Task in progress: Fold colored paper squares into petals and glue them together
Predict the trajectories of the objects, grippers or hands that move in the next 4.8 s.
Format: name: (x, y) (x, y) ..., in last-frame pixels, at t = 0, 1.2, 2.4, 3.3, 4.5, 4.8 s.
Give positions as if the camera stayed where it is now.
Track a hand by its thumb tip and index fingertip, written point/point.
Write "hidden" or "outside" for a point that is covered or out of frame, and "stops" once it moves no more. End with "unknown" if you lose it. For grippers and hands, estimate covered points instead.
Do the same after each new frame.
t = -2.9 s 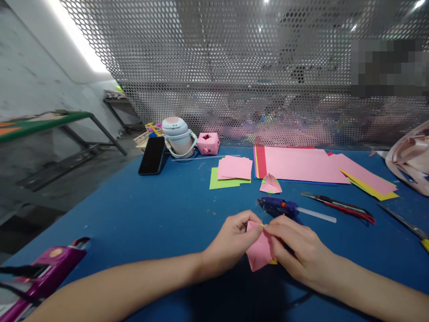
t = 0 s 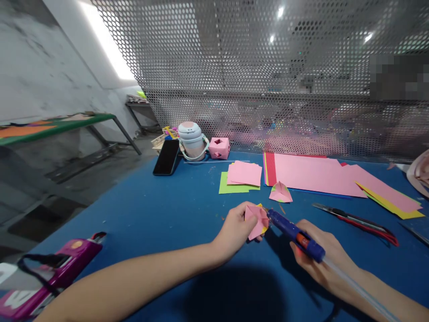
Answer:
pink and yellow folded paper petal: (257, 221) (258, 222) (260, 226) (273, 262) (275, 267) (275, 270)
blue hot glue gun: (296, 236) (293, 240) hidden (289, 217) stops
left hand: (257, 220)/(263, 214) (257, 218)/(266, 218) (262, 222)/(264, 219) (273, 248)/(274, 247) (274, 249)/(278, 257) (275, 247)/(278, 258)

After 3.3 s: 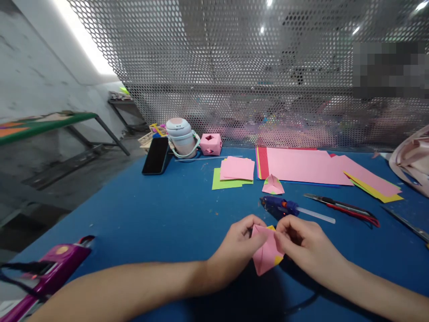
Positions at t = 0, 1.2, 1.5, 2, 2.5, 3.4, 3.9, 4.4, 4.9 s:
pink and yellow folded paper petal: (266, 250) (268, 254) (268, 258) (266, 253) (267, 249) (286, 276) (282, 271) (279, 266) (268, 228)
blue hot glue gun: (281, 207) (281, 207) (281, 207) (281, 207) (281, 207) (282, 209) (194, 190) (189, 193) (189, 193)
left hand: (265, 237)/(266, 236) (267, 238)/(270, 245) (268, 236)/(270, 246) (269, 232)/(269, 242) (263, 245)/(269, 234) (289, 266)/(299, 281) (315, 321)/outside (277, 243)/(284, 253) (270, 215)/(264, 217)
right hand: (276, 233)/(280, 244) (271, 232)/(278, 243) (275, 237)/(279, 248) (277, 228)/(279, 247) (276, 234)/(280, 247) (284, 221)/(288, 224) (189, 198)/(202, 200) (223, 199)/(226, 208) (269, 213)/(269, 220)

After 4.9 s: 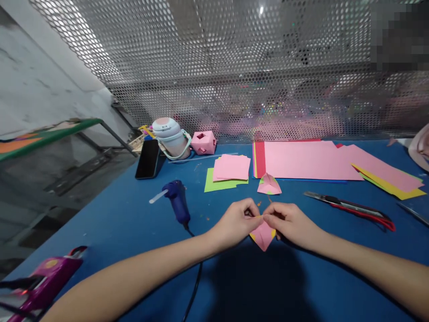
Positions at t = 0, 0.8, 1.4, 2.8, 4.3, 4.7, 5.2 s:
pink and yellow folded paper petal: (263, 233) (267, 232) (263, 236) (275, 195) (284, 192) stops
left hand: (265, 219)/(258, 221) (258, 216)/(260, 219) (255, 221)/(258, 227) (248, 202)/(251, 212) (272, 240)/(263, 238) stops
right hand: (265, 217)/(265, 224) (271, 216)/(268, 221) (270, 223)/(267, 228) (282, 190)/(277, 189) (212, 189)/(211, 186) (211, 185)/(213, 183) (213, 188)/(213, 185)

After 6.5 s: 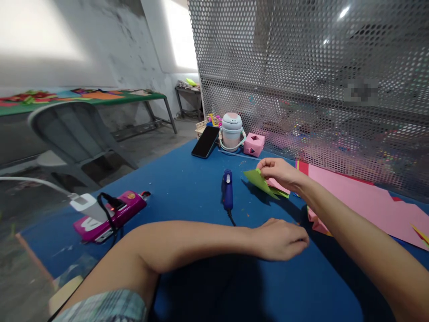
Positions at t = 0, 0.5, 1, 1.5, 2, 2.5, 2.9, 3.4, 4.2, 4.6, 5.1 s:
green paper square: (260, 182) (305, 230) (320, 256) (314, 249) (314, 242) (309, 258) (306, 260) (306, 258) (306, 258) stops
left hand: (304, 246)/(305, 250) (306, 235)/(305, 235) (308, 232)/(310, 234) (302, 228)/(301, 223) (286, 211)/(289, 208) (285, 235)/(297, 239) (281, 233)/(285, 241) (276, 231)/(283, 243) stops
right hand: (263, 176)/(259, 174) (324, 260)/(313, 266) (314, 303)/(314, 315) (327, 248)/(321, 242) (328, 243)/(322, 243) (318, 254)/(315, 253) (315, 260)/(306, 256) (319, 265)/(307, 261) (319, 271)/(307, 269) (321, 267)/(309, 264) (321, 268)/(310, 265)

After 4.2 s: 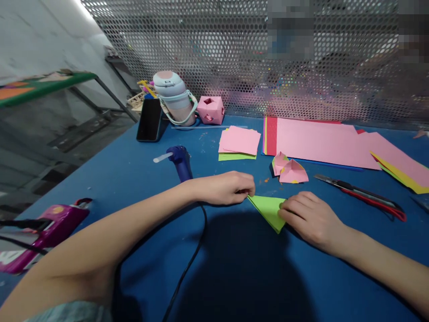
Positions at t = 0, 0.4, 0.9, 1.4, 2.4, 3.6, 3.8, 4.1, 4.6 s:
green paper square: (271, 210) (274, 208) (274, 208) (274, 208) (274, 208) (273, 207) (276, 208) (277, 208) (281, 208)
left hand: (245, 194)/(253, 202) (245, 194)/(253, 202) (245, 195)/(253, 202) (245, 194)/(252, 202) (245, 194)/(251, 202) (266, 224)/(274, 212) (261, 220)/(262, 212) (250, 217)/(251, 211) (261, 206)/(269, 196)
right hand: (286, 216)/(278, 217) (288, 212)/(280, 212) (288, 213)/(281, 213) (286, 215)/(283, 217) (286, 217)/(287, 220) (286, 215)/(272, 205) (299, 211)/(285, 200) (310, 212)/(300, 198) (310, 204)/(306, 205)

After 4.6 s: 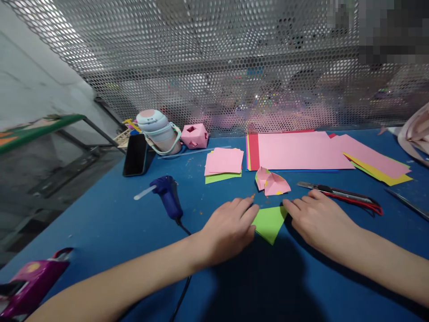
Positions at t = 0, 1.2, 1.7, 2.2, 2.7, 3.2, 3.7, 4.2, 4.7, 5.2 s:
green paper square: (269, 222) (267, 215) (269, 221) (267, 227) (263, 228) stops
left hand: (250, 223)/(257, 212) (250, 211)/(252, 200) (249, 212)/(257, 202) (242, 210)/(253, 206) (240, 215)/(254, 215) (238, 214)/(249, 219) (237, 215)/(248, 222) (236, 215)/(247, 221) stops
right hand: (296, 212)/(293, 214) (282, 219)/(272, 218) (278, 213)/(289, 217) (282, 213)/(279, 222) (272, 224)/(264, 224) (270, 224)/(267, 228) (271, 230)/(277, 237) (274, 235)/(276, 240) stops

